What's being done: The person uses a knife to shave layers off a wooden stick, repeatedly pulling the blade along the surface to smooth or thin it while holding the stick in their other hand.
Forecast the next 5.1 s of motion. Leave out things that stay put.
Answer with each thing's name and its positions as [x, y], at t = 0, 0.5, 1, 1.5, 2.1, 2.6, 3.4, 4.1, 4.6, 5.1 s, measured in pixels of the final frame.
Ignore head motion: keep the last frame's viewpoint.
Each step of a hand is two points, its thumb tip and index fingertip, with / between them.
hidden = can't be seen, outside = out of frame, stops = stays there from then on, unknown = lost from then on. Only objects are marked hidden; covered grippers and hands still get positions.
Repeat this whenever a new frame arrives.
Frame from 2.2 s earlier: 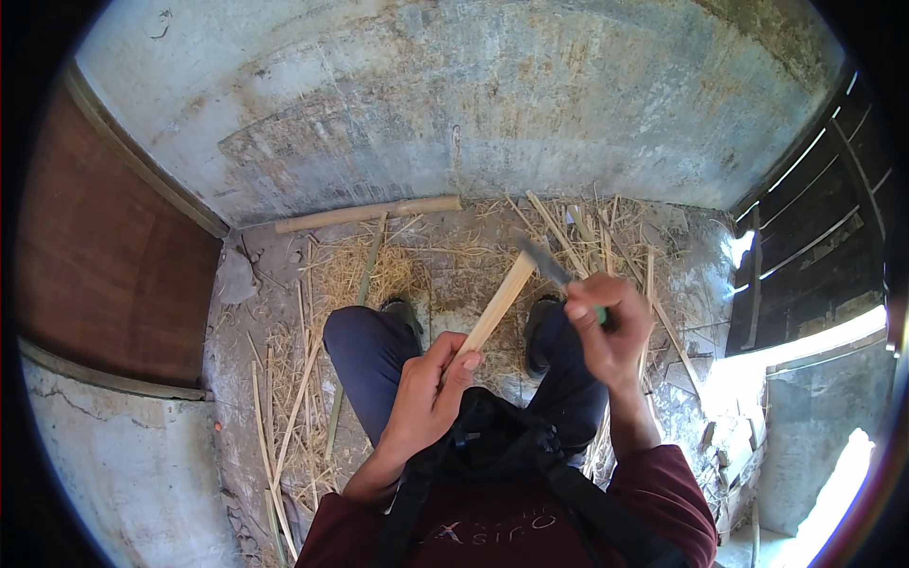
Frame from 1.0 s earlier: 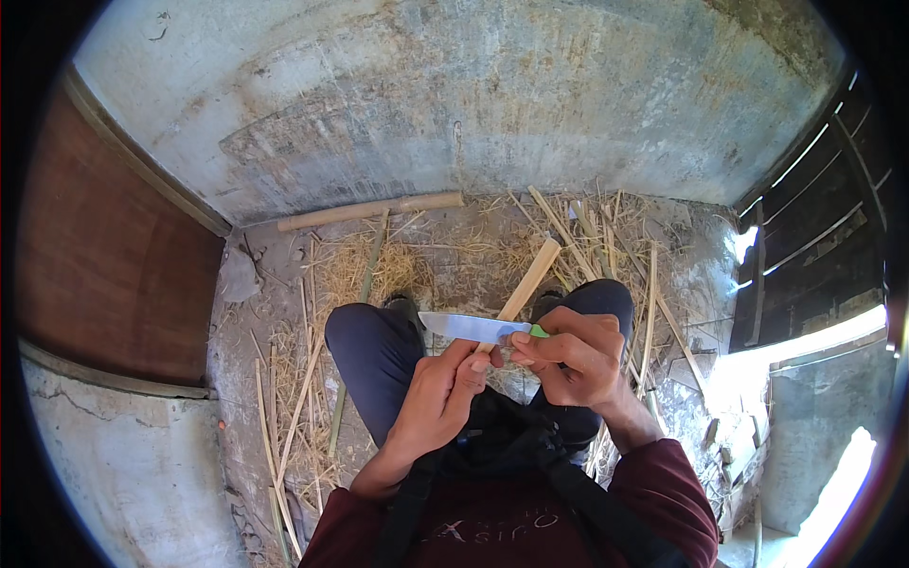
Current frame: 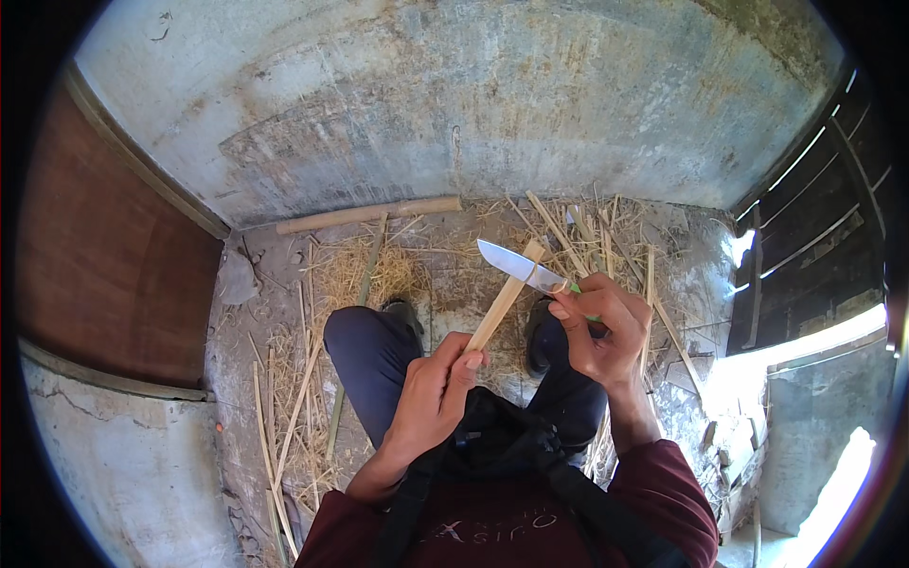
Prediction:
long pale bamboo stick: [498, 308] [492, 313] [507, 300] [508, 303] [510, 300] [506, 304] [485, 318] [479, 311] [457, 342] [473, 319]
green-handled knife: [545, 280] [601, 244] [504, 320] [498, 335] [492, 344] [498, 338] [527, 287] [526, 276] [614, 197] [563, 248]
left hand: [475, 351]/[481, 362] [467, 358]/[472, 366] [482, 356]/[481, 348] [484, 359]/[478, 347] [481, 360]/[478, 350] [482, 362]/[474, 352] [475, 357]/[467, 352] [460, 353]/[457, 354] [440, 371]/[439, 374] [462, 350]/[455, 348]
right hand: [553, 302]/[559, 297] [609, 256]/[610, 253] [509, 342]/[519, 334] [509, 351]/[509, 344] [502, 360]/[502, 351] [509, 352]/[507, 345] [534, 307]/[543, 302] [541, 292]/[543, 290] [610, 217]/[613, 217] [550, 260]/[524, 242]

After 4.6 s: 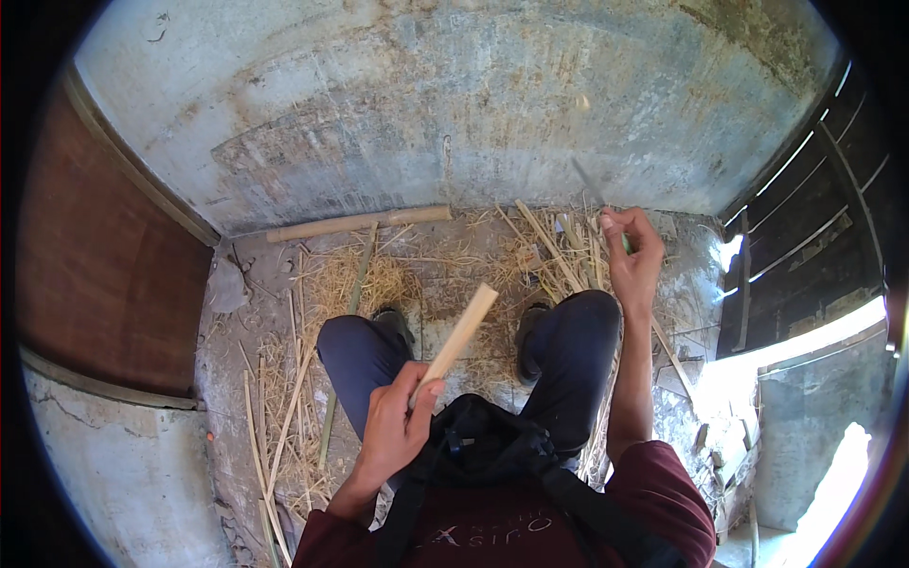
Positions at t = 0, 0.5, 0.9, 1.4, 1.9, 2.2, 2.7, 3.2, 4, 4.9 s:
long pale bamboo stick: [450, 351] [466, 328] [482, 332] [485, 329] [507, 346] [470, 317] [515, 265] [523, 269] [533, 268] [530, 277]
green-handled knife: [602, 206] [553, 257] [554, 252] [637, 224] [688, 218] [671, 226] [482, 335] [482, 350] [498, 339] [501, 340]
left hand: [435, 379]/[433, 382] [455, 359]/[448, 356] [475, 366]/[454, 331] [426, 408]/[413, 360] [406, 425]/[406, 423] [410, 385]/[409, 398] [451, 366]/[448, 380] [460, 375]/[460, 368] [461, 385]/[451, 395] [457, 385]/[448, 401]
right hand: [598, 226]/[602, 226] [541, 269]/[515, 251] [532, 269]/[514, 274] [620, 230]/[594, 232] [681, 218]/[651, 210] [654, 234]/[666, 214] [495, 361]/[495, 345] [487, 373]/[493, 359] [497, 359]/[510, 350] [498, 355]/[516, 351]

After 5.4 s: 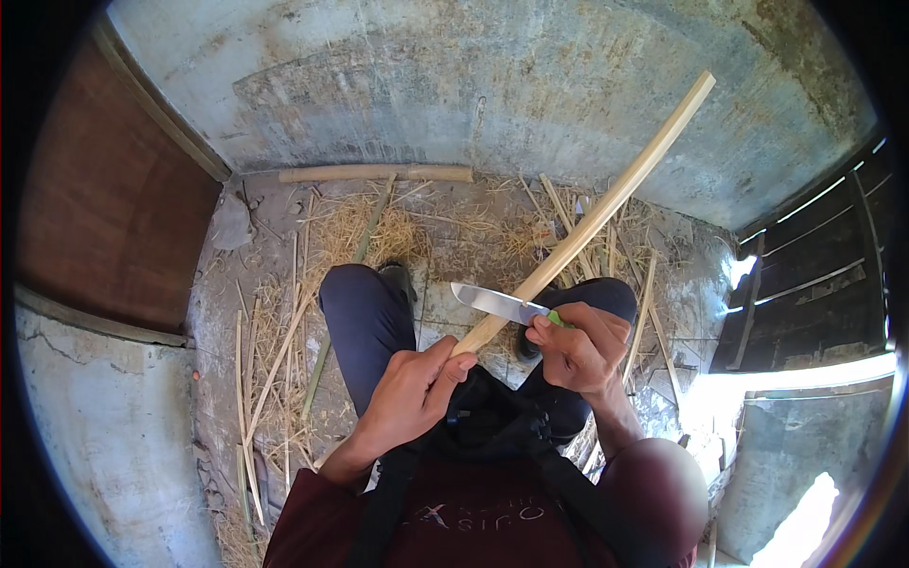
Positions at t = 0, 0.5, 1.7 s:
long pale bamboo stick: [564, 253] [566, 257] [514, 276]
green-handled knife: [527, 312] [530, 311] [616, 219]
left hand: [467, 357]/[454, 370] [466, 360]/[452, 370] [431, 375]/[423, 384]
right hand: [521, 327]/[543, 328] [525, 325]/[546, 329] [618, 238]/[628, 238]

